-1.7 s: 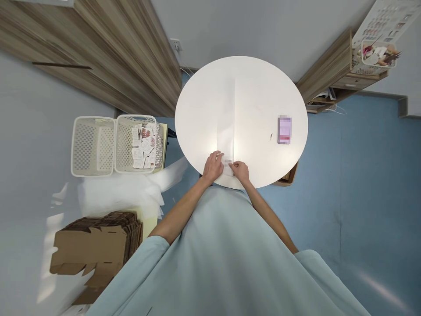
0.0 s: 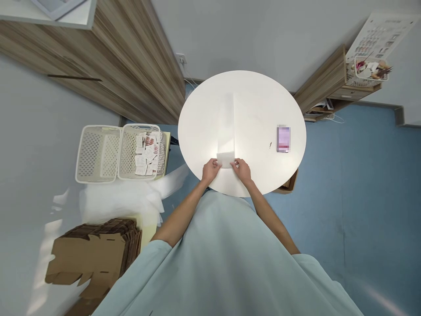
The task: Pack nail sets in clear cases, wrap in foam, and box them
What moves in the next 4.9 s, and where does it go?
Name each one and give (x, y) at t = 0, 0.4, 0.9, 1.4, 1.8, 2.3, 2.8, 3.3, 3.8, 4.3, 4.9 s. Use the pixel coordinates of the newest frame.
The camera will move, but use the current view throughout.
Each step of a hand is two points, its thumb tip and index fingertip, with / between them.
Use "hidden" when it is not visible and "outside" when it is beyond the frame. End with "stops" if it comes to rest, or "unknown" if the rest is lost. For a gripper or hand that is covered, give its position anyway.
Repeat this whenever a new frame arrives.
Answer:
white foam wrap strip: (226, 134) (227, 134) (228, 141) (226, 138) (227, 138) (226, 140) (227, 148) (228, 146) (230, 147) (227, 159) (228, 154)
left hand: (221, 164)/(219, 160) (221, 161)/(222, 156) (227, 172)/(226, 161) (223, 162)/(222, 166) (222, 159)/(219, 154) (223, 163)/(227, 155) (222, 170)/(221, 165) (221, 161)/(219, 166) (222, 161)/(228, 153) (224, 180)/(224, 170) (222, 166)/(219, 169)
right hand: (232, 162)/(233, 162) (231, 163)/(230, 159) (230, 174)/(229, 165) (232, 163)/(232, 163) (233, 159)/(234, 153) (230, 167)/(227, 156) (230, 171)/(230, 166) (232, 161)/(233, 163) (229, 164)/(228, 153) (229, 180)/(229, 172) (233, 167)/(233, 167)

